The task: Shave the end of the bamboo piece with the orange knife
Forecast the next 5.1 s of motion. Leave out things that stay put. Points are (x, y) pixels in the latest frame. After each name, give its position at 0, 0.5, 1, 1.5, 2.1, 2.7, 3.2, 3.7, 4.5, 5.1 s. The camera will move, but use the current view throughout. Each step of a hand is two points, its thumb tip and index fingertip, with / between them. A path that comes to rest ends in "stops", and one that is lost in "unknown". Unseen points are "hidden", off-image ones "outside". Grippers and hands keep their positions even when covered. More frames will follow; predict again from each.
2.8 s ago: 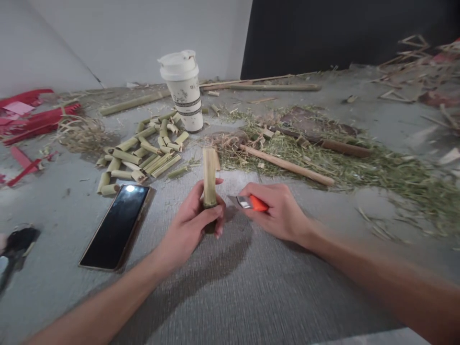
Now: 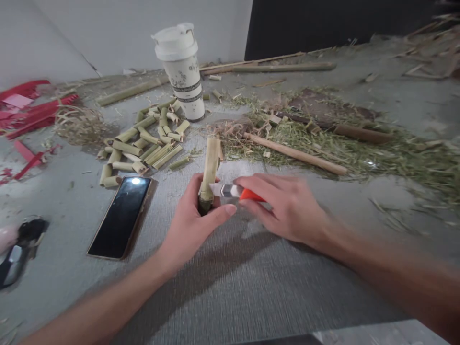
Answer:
short shaved bamboo piece: (210, 173) (213, 177) (216, 175) (211, 175) (214, 175) (215, 180) (216, 180) (229, 192) (217, 174) (211, 171)
orange utility knife: (243, 194) (239, 207) (238, 204) (239, 207) (239, 208) (250, 185) (269, 184) (287, 173) (262, 185) (245, 200)
left hand: (236, 201)/(217, 191) (238, 210)/(224, 184) (238, 203)/(226, 186) (240, 208)/(224, 183) (239, 208)/(226, 189) (233, 197)/(225, 196) (226, 198)/(231, 194) (220, 192)/(245, 198) (222, 192)/(226, 185) (230, 208)/(224, 182)
right hand: (240, 199)/(237, 191) (238, 212)/(232, 204) (238, 207)/(237, 200) (240, 210)/(234, 203) (236, 211)/(236, 202) (249, 188)/(244, 180) (249, 189)/(255, 180) (259, 176)/(264, 191) (251, 189)/(255, 194) (236, 207)/(242, 204)

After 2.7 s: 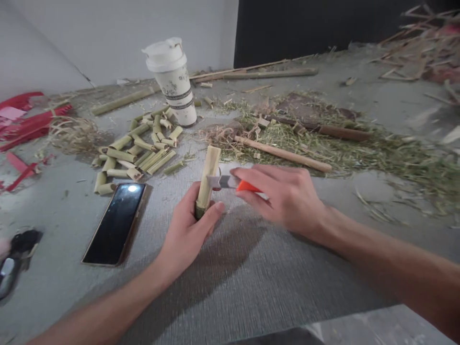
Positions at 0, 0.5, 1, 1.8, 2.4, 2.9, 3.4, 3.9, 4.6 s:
short shaved bamboo piece: (207, 182) (207, 182) (220, 193) (208, 176) (202, 174) (202, 175) (203, 176) (205, 176) (210, 178)
orange utility knife: (240, 185) (257, 183) (273, 173) (251, 185) (237, 200) (232, 203) stops
left hand: (224, 198)/(217, 197) (217, 199)/(223, 194) (211, 193)/(236, 198) (213, 193)/(218, 186) (222, 208)/(215, 183) (224, 207)/(216, 184) (224, 205)/(215, 188) (225, 205)/(215, 194) (225, 204)/(218, 200)
right hand: (239, 188)/(235, 181) (238, 189)/(244, 180) (247, 177)/(253, 190) (241, 189)/(245, 193) (227, 207)/(235, 204) (230, 207)/(225, 200) stops

